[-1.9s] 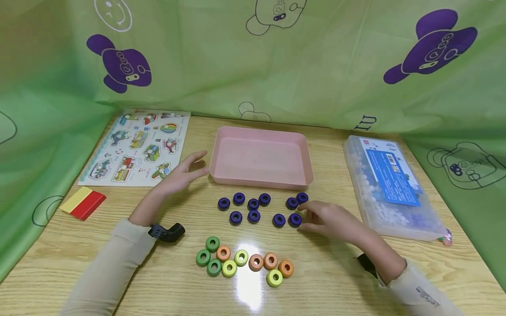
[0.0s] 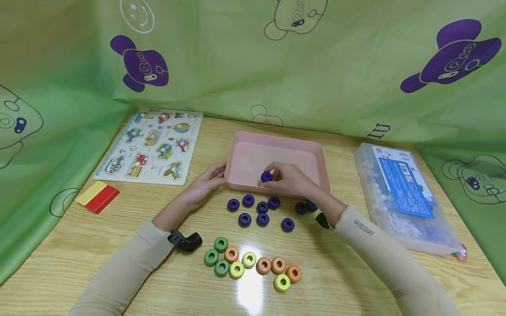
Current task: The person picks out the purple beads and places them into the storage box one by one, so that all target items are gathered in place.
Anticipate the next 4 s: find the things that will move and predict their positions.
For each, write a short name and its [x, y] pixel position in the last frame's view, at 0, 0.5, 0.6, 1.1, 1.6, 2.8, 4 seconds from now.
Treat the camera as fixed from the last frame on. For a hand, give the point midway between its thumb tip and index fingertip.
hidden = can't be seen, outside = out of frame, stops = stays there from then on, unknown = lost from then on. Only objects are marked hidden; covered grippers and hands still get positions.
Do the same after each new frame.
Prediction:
purple ring bead: [266, 177] [255, 181] [253, 180] [241, 179] [237, 180] stops
purple ring bead: [311, 206] [311, 206] [311, 206] [311, 206] [311, 206] [311, 206] [295, 207]
right hand: [269, 180] [259, 182] [259, 181] [249, 178] [260, 175] [320, 210] [301, 210]

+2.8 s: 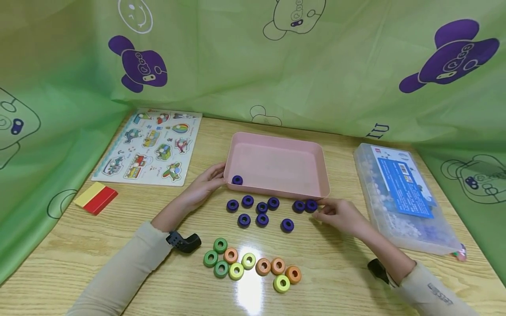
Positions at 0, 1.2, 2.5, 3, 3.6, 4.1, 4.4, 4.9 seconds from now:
purple ring bead: [311, 206] [295, 207] [262, 183] [251, 182] [246, 182] stops
right hand: [319, 210] [301, 211] [272, 185] [261, 183] [258, 182] [288, 182] [304, 199] [303, 209]

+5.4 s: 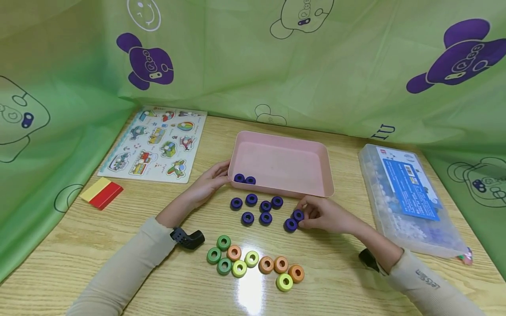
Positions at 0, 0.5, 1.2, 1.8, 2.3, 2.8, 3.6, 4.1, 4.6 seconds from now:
purple ring bead: [298, 215] [292, 183] [273, 181] [264, 181] [258, 180] stops
purple ring bead: [290, 226] [290, 226] [290, 226] [290, 226] [290, 226] [290, 226] [290, 226] [290, 197] [284, 180]
right hand: [304, 218] [298, 187] [280, 183] [271, 183] [268, 179] [288, 186] [294, 230] [295, 200] [289, 183]

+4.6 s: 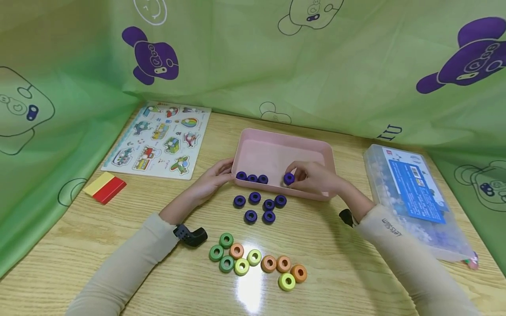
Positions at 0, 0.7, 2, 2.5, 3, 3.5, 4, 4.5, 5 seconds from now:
purple ring bead: [289, 179] [273, 181] stops
purple ring bead: [268, 218] [268, 218] [273, 223] [283, 223] [298, 177] [295, 183] [285, 182] stops
right hand: [293, 182] [282, 179] [276, 227] [285, 228] [301, 182] [299, 184] [291, 183] [292, 181] [298, 184]

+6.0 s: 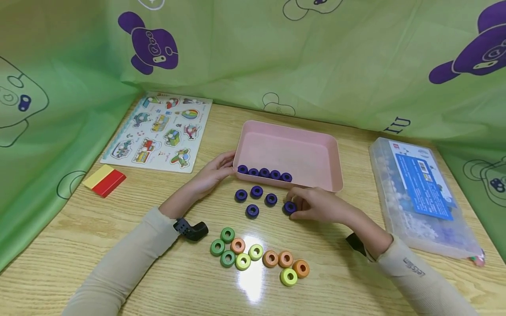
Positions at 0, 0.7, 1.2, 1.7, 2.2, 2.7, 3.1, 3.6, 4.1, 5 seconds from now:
purple ring bead: [290, 208] [308, 180] [300, 178] stops
purple ring bead: [270, 199] [270, 199] [270, 199] [270, 199] [270, 199] [272, 200] [279, 214] [310, 210] [316, 176] [309, 180]
right hand: [294, 211] [315, 183] [307, 180] [306, 177] [287, 194] [275, 206] [283, 218] [315, 212] [323, 178] [314, 173]

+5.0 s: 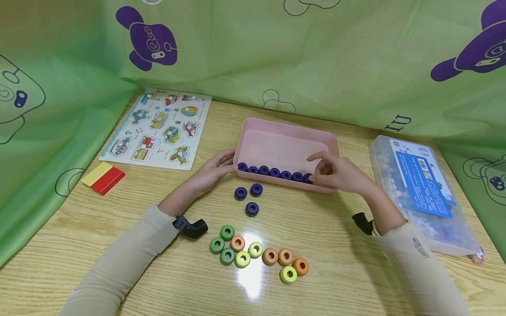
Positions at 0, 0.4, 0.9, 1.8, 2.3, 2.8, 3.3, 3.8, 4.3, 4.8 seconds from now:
purple ring bead: [252, 209] [252, 209] [253, 212] [320, 197] [329, 175] [323, 178] stops
purple ring bead: [256, 190] [256, 190] [256, 190] [256, 190] [256, 190] [256, 190] [256, 190] [256, 190] [256, 190] [256, 201]
right hand: [314, 171] [277, 201] [257, 215] [325, 201] [335, 178] [331, 180] [331, 175] [292, 190] [262, 192] [261, 203]

